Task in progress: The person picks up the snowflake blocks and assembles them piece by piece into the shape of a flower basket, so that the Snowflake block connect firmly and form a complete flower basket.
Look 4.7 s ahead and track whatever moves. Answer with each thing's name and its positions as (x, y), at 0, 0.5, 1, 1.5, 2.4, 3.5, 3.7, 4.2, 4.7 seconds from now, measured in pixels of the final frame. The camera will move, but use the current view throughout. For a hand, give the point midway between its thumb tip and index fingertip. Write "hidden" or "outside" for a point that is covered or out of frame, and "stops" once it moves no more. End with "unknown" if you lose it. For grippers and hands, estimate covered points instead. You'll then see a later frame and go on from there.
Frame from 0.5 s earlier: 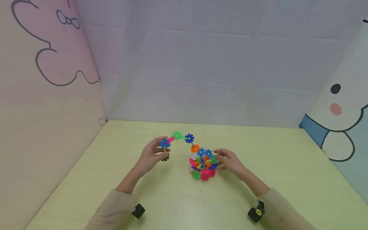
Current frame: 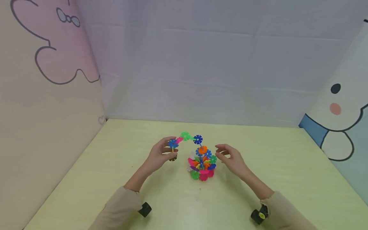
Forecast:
arched snowflake block handle: (185, 137) (201, 135) (203, 134) (204, 136) (208, 145) (205, 142) stops
left hand: (176, 146) (187, 144) (186, 146) (187, 148) (190, 151) (188, 154) stops
right hand: (214, 151) (216, 151) (218, 150) (219, 155) (220, 163) (218, 157) stops

